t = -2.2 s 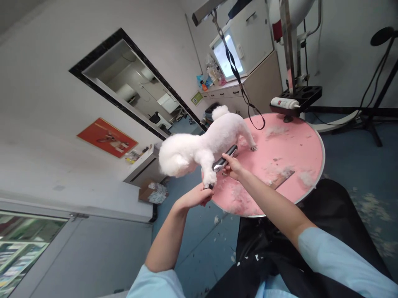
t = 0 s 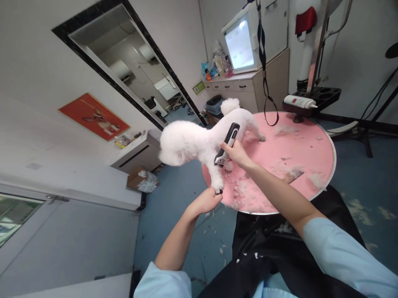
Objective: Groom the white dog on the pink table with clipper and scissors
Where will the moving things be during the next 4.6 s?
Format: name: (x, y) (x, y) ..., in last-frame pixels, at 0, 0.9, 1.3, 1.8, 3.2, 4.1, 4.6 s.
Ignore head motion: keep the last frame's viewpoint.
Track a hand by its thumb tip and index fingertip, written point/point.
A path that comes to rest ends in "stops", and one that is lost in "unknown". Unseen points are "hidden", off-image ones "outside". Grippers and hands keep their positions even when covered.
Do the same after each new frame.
black and white hair clipper: (228, 144) (225, 161) (222, 167) (236, 158) (224, 163) (224, 168) hidden
right hand: (218, 144)/(226, 144) (217, 162)/(223, 157) (214, 166)/(220, 162) (234, 151)/(234, 159) (223, 154)/(222, 162) (222, 160)/(223, 171) unknown

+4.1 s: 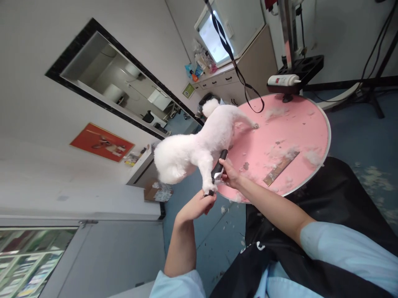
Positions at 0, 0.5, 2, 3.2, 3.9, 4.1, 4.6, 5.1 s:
black and white hair clipper: (220, 166) hidden (210, 142) hidden (225, 159) (221, 162) (222, 162) (226, 155)
fluffy white dog: (203, 145) (203, 145) (198, 150) (199, 148) (197, 148) (198, 148) (197, 147) (194, 148)
left hand: (215, 201)/(212, 201) (216, 203)/(213, 204) (212, 212)/(210, 212) (212, 209)/(208, 210) (213, 209)/(209, 210) (212, 210)/(208, 211) (211, 210)/(210, 210) (210, 213)/(207, 213)

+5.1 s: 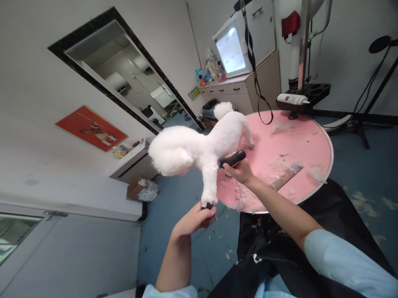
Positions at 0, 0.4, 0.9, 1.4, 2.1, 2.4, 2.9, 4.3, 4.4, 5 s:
black and white hair clipper: (233, 159) (225, 181) (227, 181) (235, 181) (238, 172) (235, 178) (238, 174) (247, 153) (249, 149) (257, 128)
left hand: (212, 216)/(208, 216) (209, 216)/(203, 217) (210, 216)/(203, 218) (213, 218)/(209, 220) (225, 214)/(220, 216) (228, 210)/(222, 213) (228, 209)/(223, 215) (228, 206)/(221, 218) stops
right hand: (223, 163)/(227, 157) (219, 183)/(219, 174) (225, 179)/(219, 176) (233, 180)/(228, 180) (237, 166)/(233, 167) (234, 175)/(230, 176) (236, 171)/(233, 173) (245, 152)/(242, 153) (247, 151)/(244, 152) (251, 135)/(251, 129)

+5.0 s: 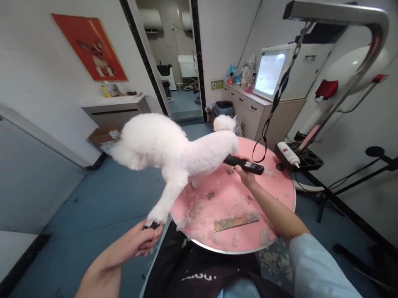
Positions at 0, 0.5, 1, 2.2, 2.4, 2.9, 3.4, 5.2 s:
black and white hair clipper: (244, 164) (236, 162) (240, 158) (236, 167) (221, 167) (215, 169) (214, 173) (204, 213)
right hand: (235, 167)/(238, 161) (231, 164)/(233, 161) (232, 158)/(237, 155) (227, 166)/(233, 158) (221, 167)/(221, 157) (218, 168)/(217, 158) (217, 172)/(215, 163) (197, 213)/(203, 207)

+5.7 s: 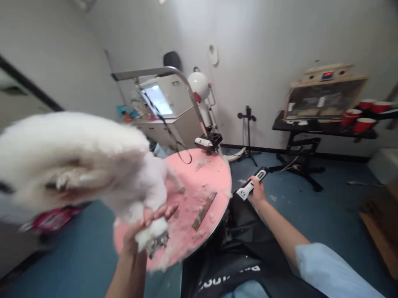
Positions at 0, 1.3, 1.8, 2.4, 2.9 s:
black and white hair clipper: (252, 184) (169, 184) (159, 155) (162, 195) (157, 204)
fluffy white dog: (99, 170) (83, 140) (64, 141) (36, 134) (29, 137)
left hand: (141, 222)/(145, 229) (5, 109)/(61, 108) (34, 83)/(73, 82) (50, 87)/(58, 81) (66, 92)/(58, 102)
right hand: (248, 178)/(248, 180) (159, 190)/(162, 182) (128, 168)/(140, 150) (152, 205)/(159, 191) (150, 208)/(152, 198)

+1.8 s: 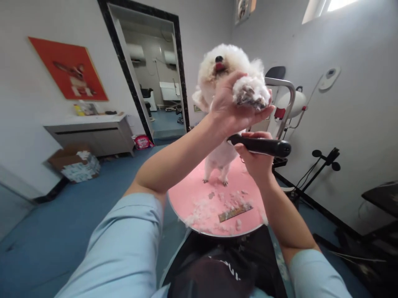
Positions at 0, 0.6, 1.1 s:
black and white hair clipper: (260, 146) (228, 174) (215, 176)
fluffy white dog: (225, 108) (220, 98) (218, 98)
left hand: (247, 72)/(261, 77) (252, 76)/(261, 74) (254, 82)/(256, 87)
right hand: (236, 141)/(249, 134) (218, 175)/(229, 169) (210, 175)/(215, 170)

